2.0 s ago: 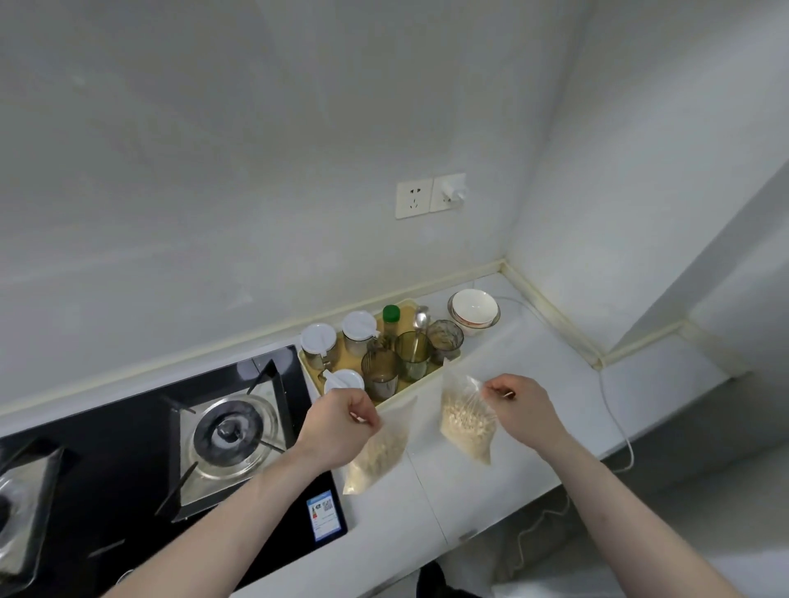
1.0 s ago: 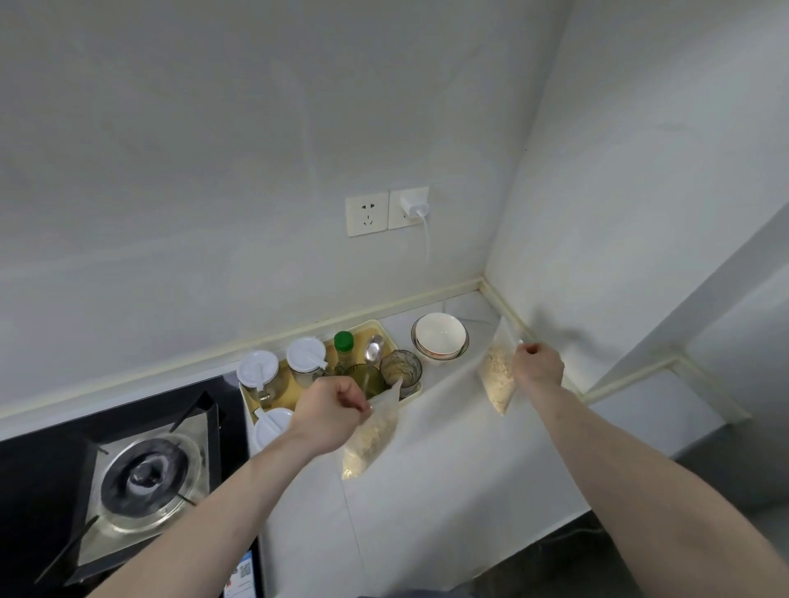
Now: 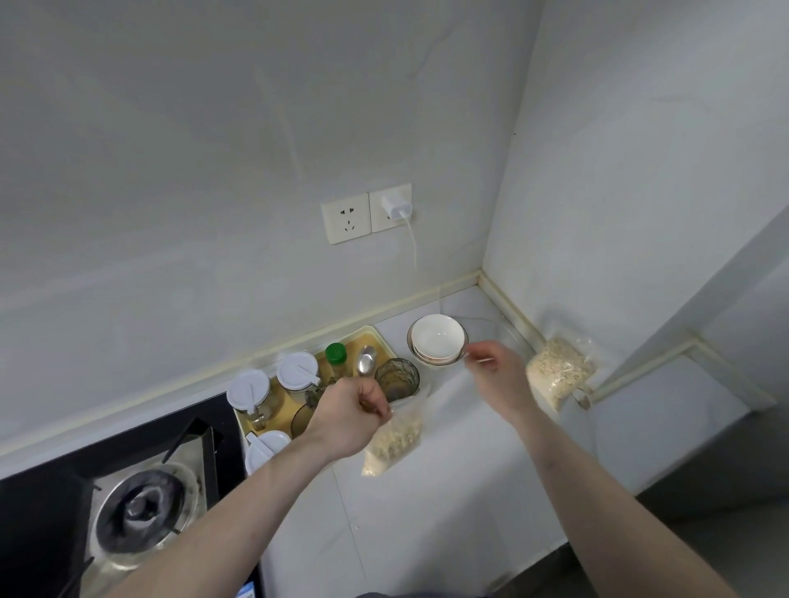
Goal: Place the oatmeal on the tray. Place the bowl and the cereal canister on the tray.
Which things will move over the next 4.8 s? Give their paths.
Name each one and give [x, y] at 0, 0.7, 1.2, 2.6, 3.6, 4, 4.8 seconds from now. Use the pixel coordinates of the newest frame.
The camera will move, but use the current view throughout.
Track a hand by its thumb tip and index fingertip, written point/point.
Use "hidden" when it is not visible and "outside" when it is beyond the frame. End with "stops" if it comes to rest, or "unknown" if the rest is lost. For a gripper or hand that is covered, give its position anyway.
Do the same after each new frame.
clear bag of oatmeal: [394, 440] [442, 405] [505, 384] hidden hidden hidden hidden
left hand: [382, 417]/[390, 417] [371, 394]/[375, 386] [368, 405]/[372, 396] outside unknown
right hand: [470, 362]/[462, 351] [447, 383]/[472, 391] [538, 363]/[538, 367] outside/[128, 591] unknown

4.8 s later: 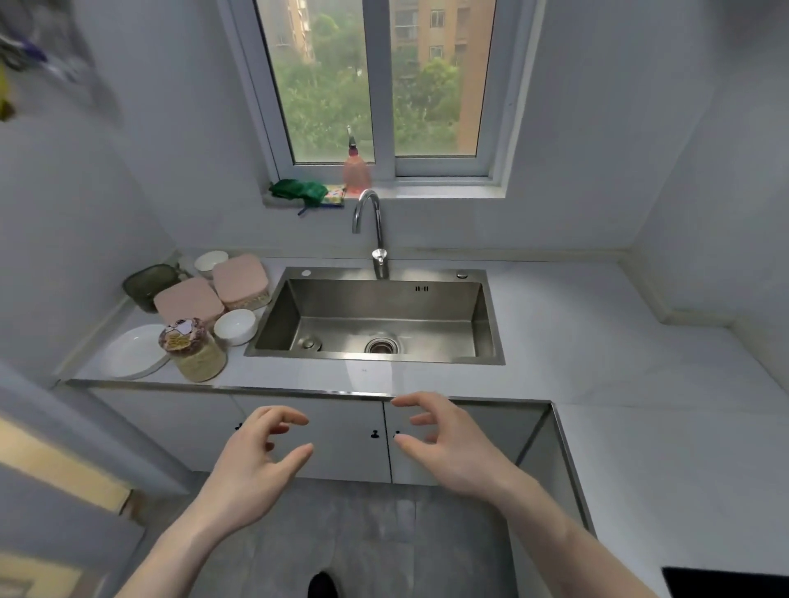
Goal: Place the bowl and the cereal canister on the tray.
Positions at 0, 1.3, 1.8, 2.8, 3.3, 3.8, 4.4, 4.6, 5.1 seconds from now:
small white bowl: [235, 325] [235, 325] [235, 325] [248, 327] [275, 334] [379, 366] [537, 540] outside outside
cereal canister with colorful lid: [194, 349] [194, 349] [199, 344] [206, 354] [218, 338] [320, 340] [485, 440] [550, 492] outside
left hand: [310, 449]/[308, 430] [190, 305]/[190, 294] [185, 333]/[203, 311] [190, 349]/[205, 315] [201, 338]/[219, 304] [294, 349]/[325, 307] [457, 449]/[521, 414] [521, 496]/[601, 474] outside
right hand: [399, 432]/[393, 402] [263, 315]/[265, 305] [231, 324]/[252, 323] [249, 336]/[258, 336] [275, 347]/[283, 347] [377, 385]/[387, 387] [519, 584]/[529, 586] outside outside

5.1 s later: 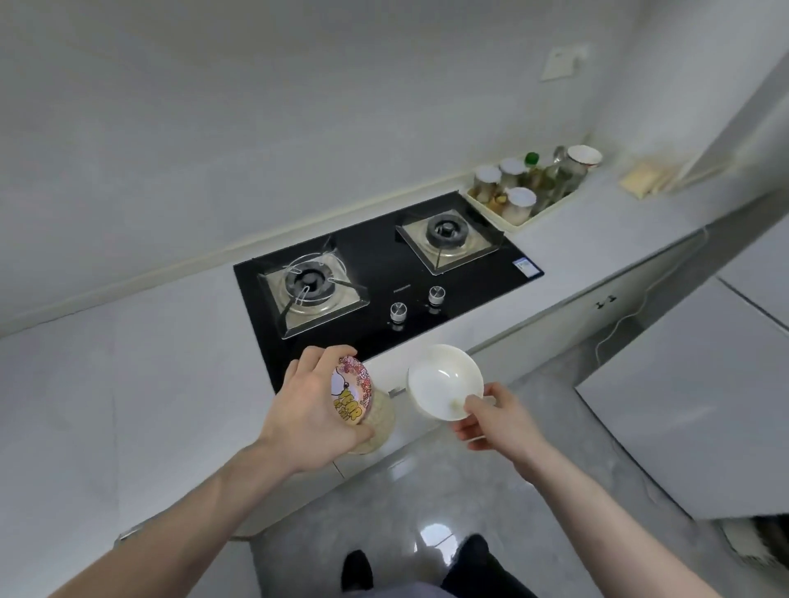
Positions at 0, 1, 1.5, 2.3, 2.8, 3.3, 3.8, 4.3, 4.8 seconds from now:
small white bowl: [444, 381] [624, 269] [639, 225] [634, 156] [608, 140] [588, 147] stops
cereal canister with colorful lid: [359, 402] [584, 249] [596, 192] [602, 168] [612, 165] [609, 161] [613, 159] stops
left hand: [374, 430]/[359, 350] [573, 285]/[561, 226] [590, 221]/[579, 179] [600, 199]/[578, 170] [604, 199]/[580, 174] [600, 198]/[576, 174] [603, 198]/[583, 172] [604, 203]/[582, 173] [574, 209]/[550, 190]
right hand: [468, 404]/[468, 399] [640, 289]/[636, 290] [653, 243]/[650, 247] [644, 170]/[637, 177] [616, 152]/[609, 158] [597, 155]/[593, 160] [597, 154]/[601, 163] [596, 187]/[594, 181] [595, 202]/[570, 180]

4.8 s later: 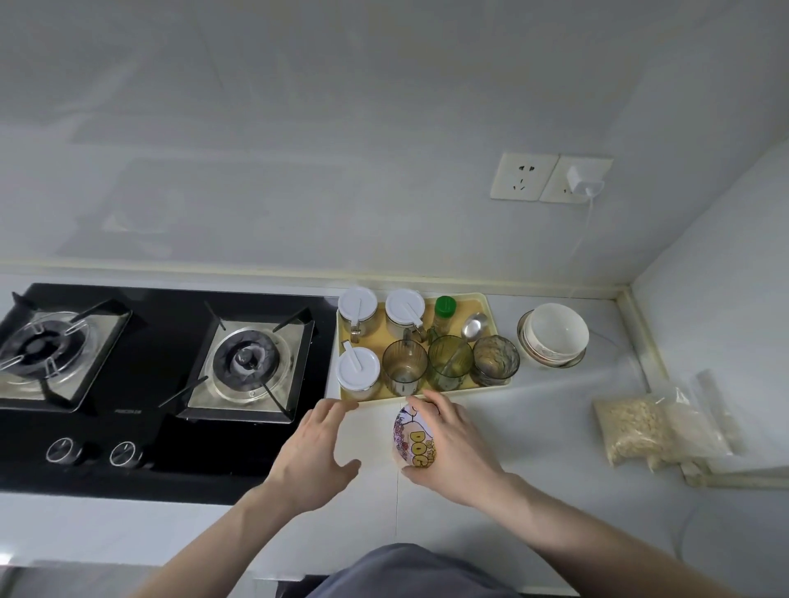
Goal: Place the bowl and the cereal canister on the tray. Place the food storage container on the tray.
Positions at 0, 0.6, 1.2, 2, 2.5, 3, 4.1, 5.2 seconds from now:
cereal canister with colorful lid: [415, 438] [522, 427] [497, 468] hidden hidden hidden hidden hidden
left hand: [363, 457]/[355, 399] [358, 451]/[371, 409] [162, 511]/[168, 456] outside outside unknown
right hand: [404, 467]/[409, 398] [512, 444]/[526, 393] [245, 471]/[240, 420] outside outside unknown

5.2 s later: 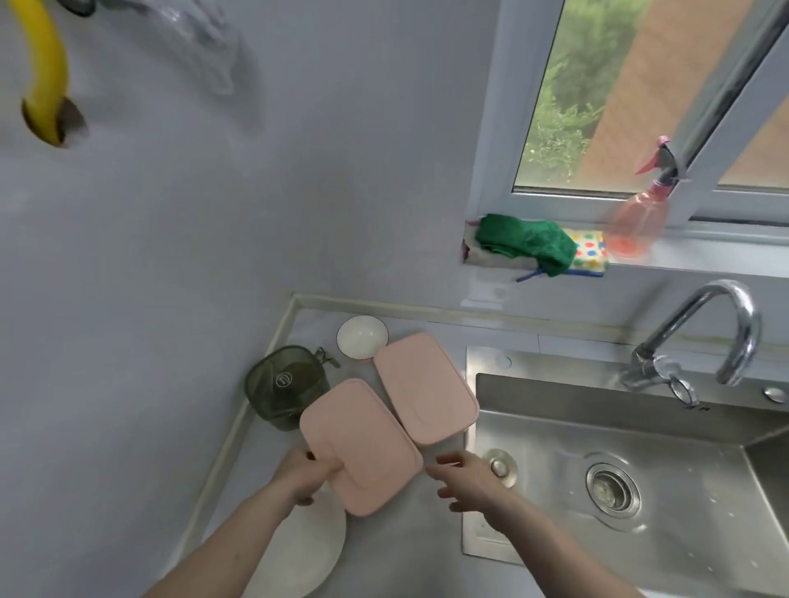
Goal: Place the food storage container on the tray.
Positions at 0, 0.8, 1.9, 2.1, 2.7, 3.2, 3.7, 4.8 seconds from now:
food container with pink lid: [360, 445] [360, 437] [357, 433] [352, 436] [338, 420] [330, 422] [322, 428] [384, 450]
food container with pink lid: [425, 387] [425, 387] [427, 393] [428, 420] [429, 430] [421, 429] [416, 439] [473, 483]
left hand: [337, 464]/[327, 461] [339, 456]/[337, 458] [334, 440]/[317, 443] [323, 443]/[304, 441] [311, 426]/[293, 425] [297, 428]/[289, 427] [290, 434]/[283, 433] [356, 446]/[342, 437]
right hand: [427, 466]/[438, 461] [403, 472]/[414, 473] [443, 443]/[437, 451] [433, 478]/[431, 486] [444, 469]/[463, 476] [456, 465]/[468, 469] [443, 485]/[449, 486] [503, 524]/[499, 517]

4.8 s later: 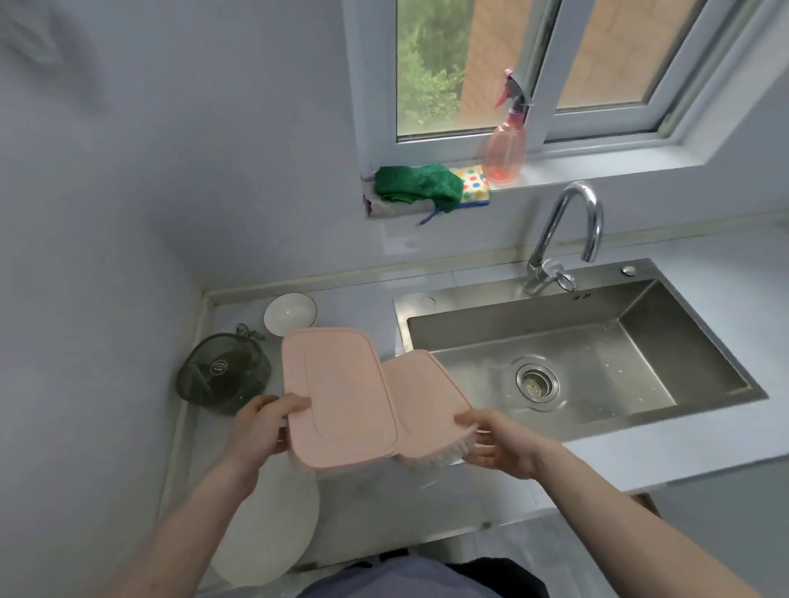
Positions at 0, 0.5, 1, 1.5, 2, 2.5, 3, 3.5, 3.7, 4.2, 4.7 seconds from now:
food container with pink lid: [339, 398] [523, 437] outside outside outside hidden hidden hidden hidden hidden hidden
food container with pink lid: [427, 406] [663, 494] outside hidden hidden hidden hidden hidden hidden hidden hidden
left hand: [311, 401]/[296, 400] [483, 422]/[470, 419] outside outside outside unknown
right hand: [456, 423]/[453, 423] [706, 552]/[677, 541] outside unknown

